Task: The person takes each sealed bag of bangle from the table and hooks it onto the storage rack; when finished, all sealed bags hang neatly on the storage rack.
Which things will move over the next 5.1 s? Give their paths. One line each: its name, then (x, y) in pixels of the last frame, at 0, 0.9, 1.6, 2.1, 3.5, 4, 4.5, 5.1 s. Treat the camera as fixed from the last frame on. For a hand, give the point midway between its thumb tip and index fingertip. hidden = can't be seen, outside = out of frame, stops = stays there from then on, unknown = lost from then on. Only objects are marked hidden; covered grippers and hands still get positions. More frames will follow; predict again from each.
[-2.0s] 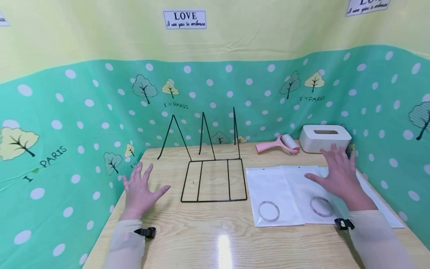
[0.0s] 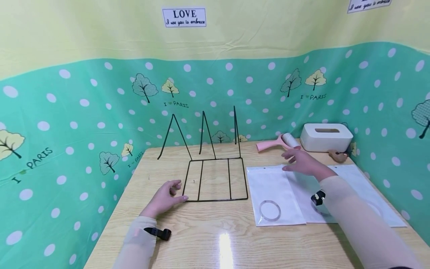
sealed plastic bag with a bangle: (273, 196) (273, 196) (273, 194) (273, 194) (274, 187) (277, 174) (284, 165) (280, 168)
right hand: (281, 162) (274, 170) (275, 168) (276, 167) (285, 158) (294, 154) (302, 147) (303, 148)

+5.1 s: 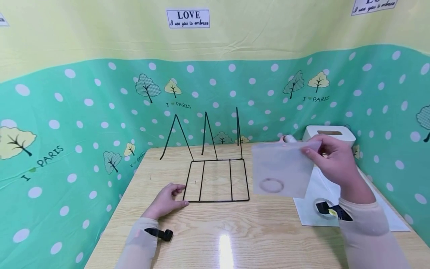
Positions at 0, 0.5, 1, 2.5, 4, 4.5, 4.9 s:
sealed plastic bag with a bangle: (283, 170) (275, 176) (262, 176) (235, 175) (211, 178) (205, 178) (198, 177)
right hand: (305, 150) (295, 153) (280, 155) (251, 155) (225, 162) (219, 163) (216, 165)

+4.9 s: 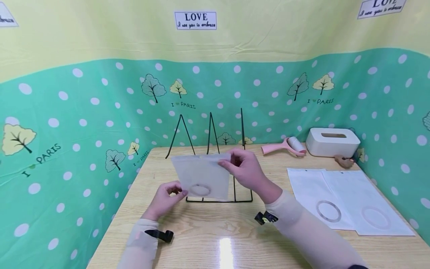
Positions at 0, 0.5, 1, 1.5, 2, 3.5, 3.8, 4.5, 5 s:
sealed plastic bag with a bangle: (203, 177) (196, 176) (192, 175) (185, 176) (177, 177) (176, 165) (176, 162) (179, 152) (180, 147)
left hand: (183, 194) (176, 191) (172, 190) (165, 191) (157, 190) (155, 180) (156, 176) (160, 165) (162, 160)
right hand: (221, 165) (215, 164) (211, 163) (204, 164) (196, 166) (192, 150) (192, 146) (194, 135) (195, 131)

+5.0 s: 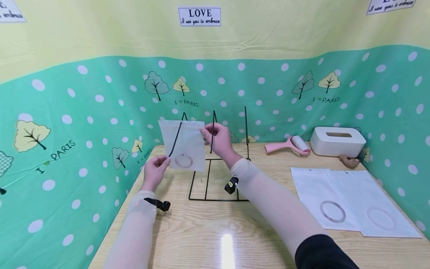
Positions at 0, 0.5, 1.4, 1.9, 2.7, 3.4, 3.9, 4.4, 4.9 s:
left hand: (165, 158) (168, 156) (169, 156) (168, 157) (167, 160) (172, 169) (178, 176) (184, 183) (186, 188)
right hand: (198, 129) (199, 127) (200, 127) (202, 129) (215, 139) (242, 149) (267, 147) (291, 144) (304, 142)

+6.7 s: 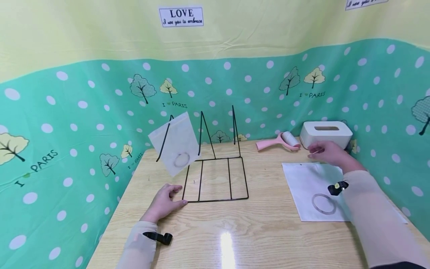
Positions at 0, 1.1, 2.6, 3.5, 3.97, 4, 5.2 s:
sealed plastic bag with a bangle: (315, 191) (315, 191) (297, 183) (296, 183) (297, 180) (297, 180) (293, 174)
right hand: (307, 153) (305, 164) (295, 155) (295, 154) (298, 150) (298, 149) (305, 148)

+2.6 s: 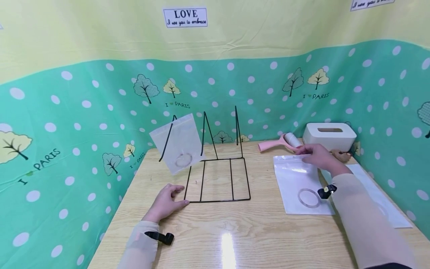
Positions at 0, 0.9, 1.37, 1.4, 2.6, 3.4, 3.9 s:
sealed plastic bag with a bangle: (302, 185) (300, 185) (302, 183) (302, 183) (300, 177) (299, 167) (294, 171)
right hand: (298, 156) (298, 156) (301, 151) (301, 151) (309, 150) stops

